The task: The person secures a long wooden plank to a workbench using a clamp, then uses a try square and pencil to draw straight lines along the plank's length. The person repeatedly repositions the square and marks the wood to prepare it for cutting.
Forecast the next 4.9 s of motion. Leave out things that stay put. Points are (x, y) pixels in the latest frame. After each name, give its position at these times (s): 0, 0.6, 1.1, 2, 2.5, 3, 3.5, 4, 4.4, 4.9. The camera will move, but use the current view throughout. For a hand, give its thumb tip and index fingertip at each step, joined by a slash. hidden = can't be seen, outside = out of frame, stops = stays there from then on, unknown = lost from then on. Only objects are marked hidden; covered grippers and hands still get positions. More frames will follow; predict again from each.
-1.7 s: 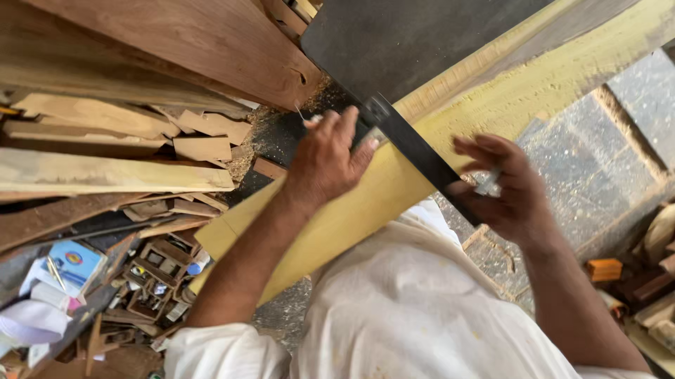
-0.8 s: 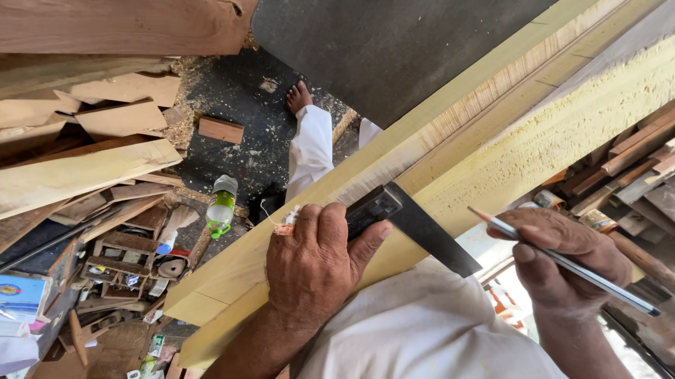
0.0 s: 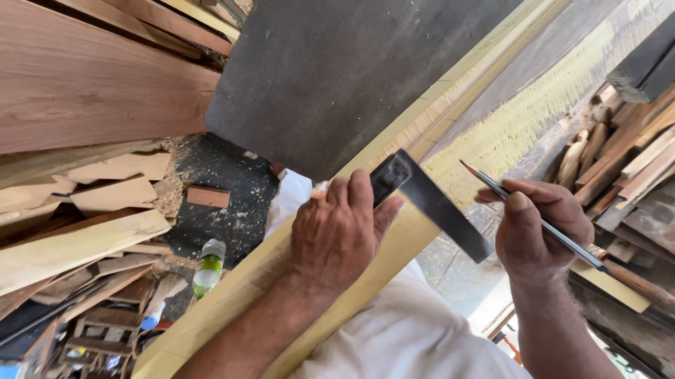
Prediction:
black metal try square: (424, 191) (443, 166) (443, 162) (448, 164) (446, 166) (462, 159) (469, 140) (467, 144) (471, 145) (471, 147)
striped pencil: (534, 216) (526, 190) (519, 185) (511, 189) (531, 205) (564, 155) (558, 164) (555, 158) (540, 172) (564, 156)
left hand: (399, 201)/(364, 190) (422, 175)/(377, 162) (423, 172)/(380, 149) (426, 173)/(383, 149) (425, 174)/(380, 153) (437, 160)/(391, 147) (436, 159)/(402, 110) (436, 157)/(404, 124) (441, 155)/(411, 116) (440, 155)/(408, 116)
right hand: (518, 199)/(510, 190) (492, 174)/(494, 169) (491, 171)/(488, 162) (478, 189)/(479, 171) (488, 200)/(495, 186) (540, 145)/(542, 131) (550, 159)/(529, 150) (530, 150)/(523, 140) (504, 171)/(507, 145) (537, 164)/(536, 146)

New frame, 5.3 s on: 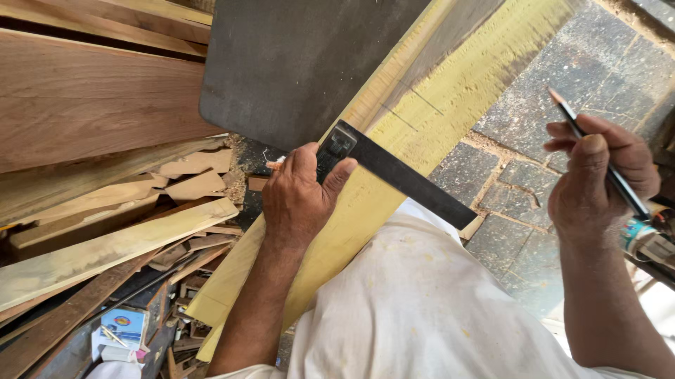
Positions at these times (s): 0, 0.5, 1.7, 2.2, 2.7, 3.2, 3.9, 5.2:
black metal try square: (380, 162) (396, 148) outside outside outside outside outside outside
striped pencil: (598, 154) (582, 219) outside outside outside outside outside outside
left hand: (353, 165)/(320, 149) (367, 151)/(327, 135) outside outside outside outside outside outside
right hand: (592, 143)/(578, 131) (607, 220)/(571, 202) outside outside outside outside outside outside

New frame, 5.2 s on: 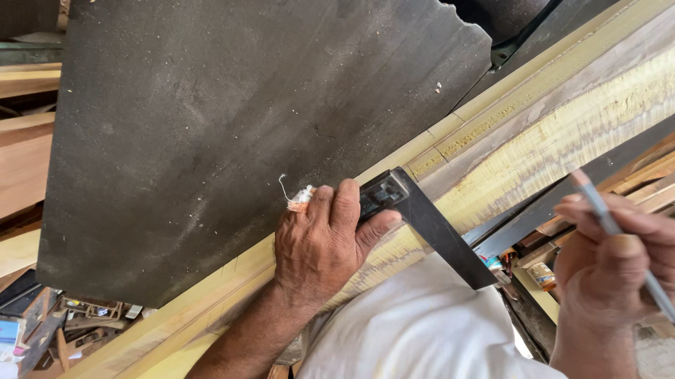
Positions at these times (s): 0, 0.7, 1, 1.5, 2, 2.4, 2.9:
black metal try square: (422, 214) (418, 211) (418, 210) (419, 211) (417, 209) (419, 215) (448, 195)
striped pencil: (626, 247) (490, 251) (482, 247) (482, 249) (517, 292) (506, 235) (560, 213)
left hand: (394, 221)/(351, 185) (391, 217)/(349, 170) (391, 217)/(350, 170) (391, 218)/(351, 171) (386, 213)/(346, 169) (387, 214)/(345, 166) (415, 195)/(373, 157)
right hand: (622, 248)/(610, 227) (472, 243)/(473, 218) (462, 243)/(464, 216) (453, 241)/(458, 220) (482, 278)/(483, 251) (472, 221)/(481, 205) (553, 211)/(542, 189)

